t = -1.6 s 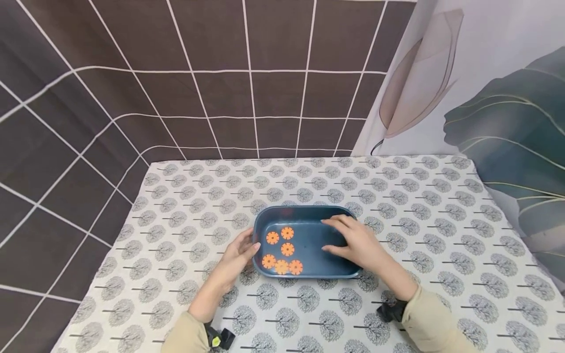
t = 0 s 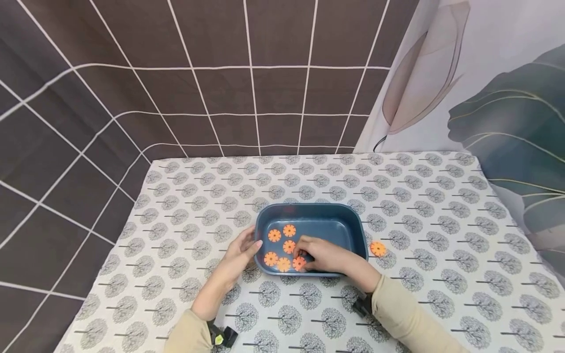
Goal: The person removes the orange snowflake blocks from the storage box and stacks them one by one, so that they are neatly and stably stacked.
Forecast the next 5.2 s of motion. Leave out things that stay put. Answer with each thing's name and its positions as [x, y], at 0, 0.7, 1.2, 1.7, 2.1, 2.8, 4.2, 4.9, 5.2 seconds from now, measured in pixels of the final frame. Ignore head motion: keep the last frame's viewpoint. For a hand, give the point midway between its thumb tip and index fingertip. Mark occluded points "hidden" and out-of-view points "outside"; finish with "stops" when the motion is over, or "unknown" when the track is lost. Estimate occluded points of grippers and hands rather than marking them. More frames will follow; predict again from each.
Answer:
orange snowflake block: [299, 263] [298, 263] [299, 260] [313, 246] [332, 243] [371, 238] [379, 246] stops
right hand: [300, 266] [299, 268] [301, 263] [314, 250] [335, 248] [373, 244] [382, 252] [382, 245] [374, 240]

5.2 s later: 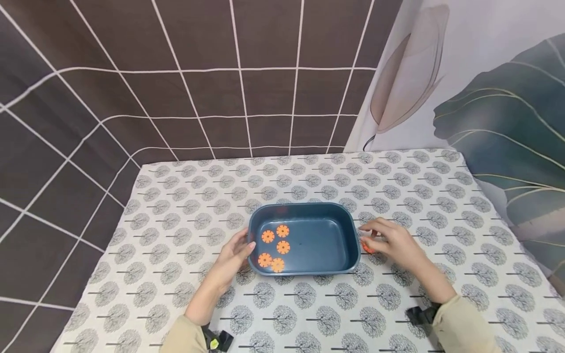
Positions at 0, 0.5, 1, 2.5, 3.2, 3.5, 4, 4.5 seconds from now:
orange snowflake block: [283, 247] [283, 247] [283, 247] [283, 248] [283, 250] [284, 250] [286, 249] [305, 247]
right hand: [366, 237] [345, 232] [320, 242] [282, 251] [282, 254] [282, 254] [285, 253] [306, 250]

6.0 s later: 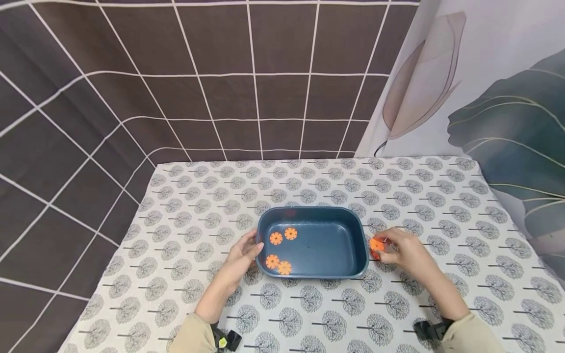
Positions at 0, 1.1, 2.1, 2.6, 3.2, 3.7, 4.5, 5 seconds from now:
right hand: [380, 248] [382, 254] [378, 238] [352, 227] [311, 242] [288, 263] [285, 269] [285, 267]

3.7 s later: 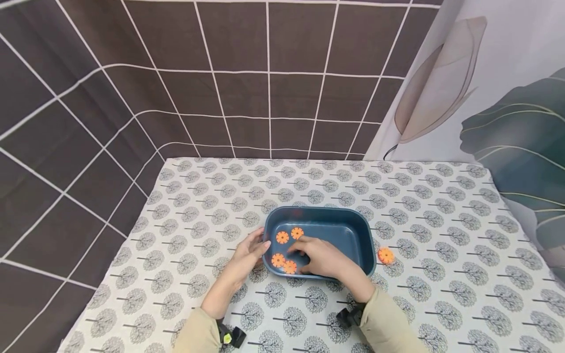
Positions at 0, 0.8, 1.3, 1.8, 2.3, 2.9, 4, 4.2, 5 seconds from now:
orange snowflake block: [290, 267] [290, 264] [291, 263] [292, 261] [293, 258] [317, 249] [366, 233] [371, 233] [386, 246]
right hand: [295, 263] [291, 268] [291, 267] [291, 266] [293, 263] [318, 251] [367, 237] [374, 237] [388, 249]

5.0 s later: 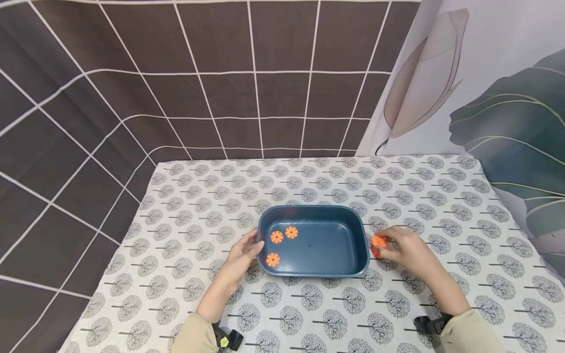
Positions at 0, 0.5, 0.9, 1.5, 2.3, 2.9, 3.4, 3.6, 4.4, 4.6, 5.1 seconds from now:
right hand: [381, 244] [382, 250] [382, 252] [384, 249] [373, 226] [339, 216] [305, 225] [293, 227] [288, 236] stops

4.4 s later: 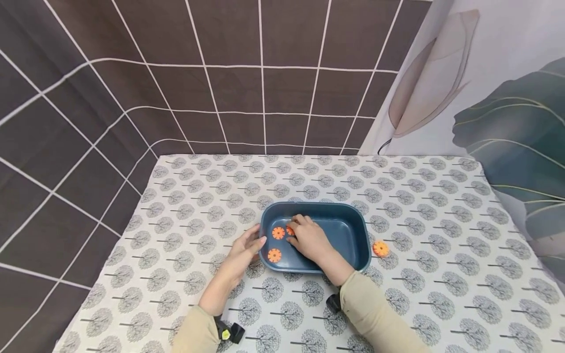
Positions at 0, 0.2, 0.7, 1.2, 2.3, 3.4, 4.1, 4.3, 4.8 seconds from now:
orange snowflake block: [291, 230] [290, 231] [292, 233] [291, 232] [315, 226] [365, 229] [381, 240] [382, 244] [381, 246]
right hand: [290, 233] [290, 233] [292, 234] [292, 235] [315, 227] [367, 231] [382, 243] [383, 247] [383, 249]

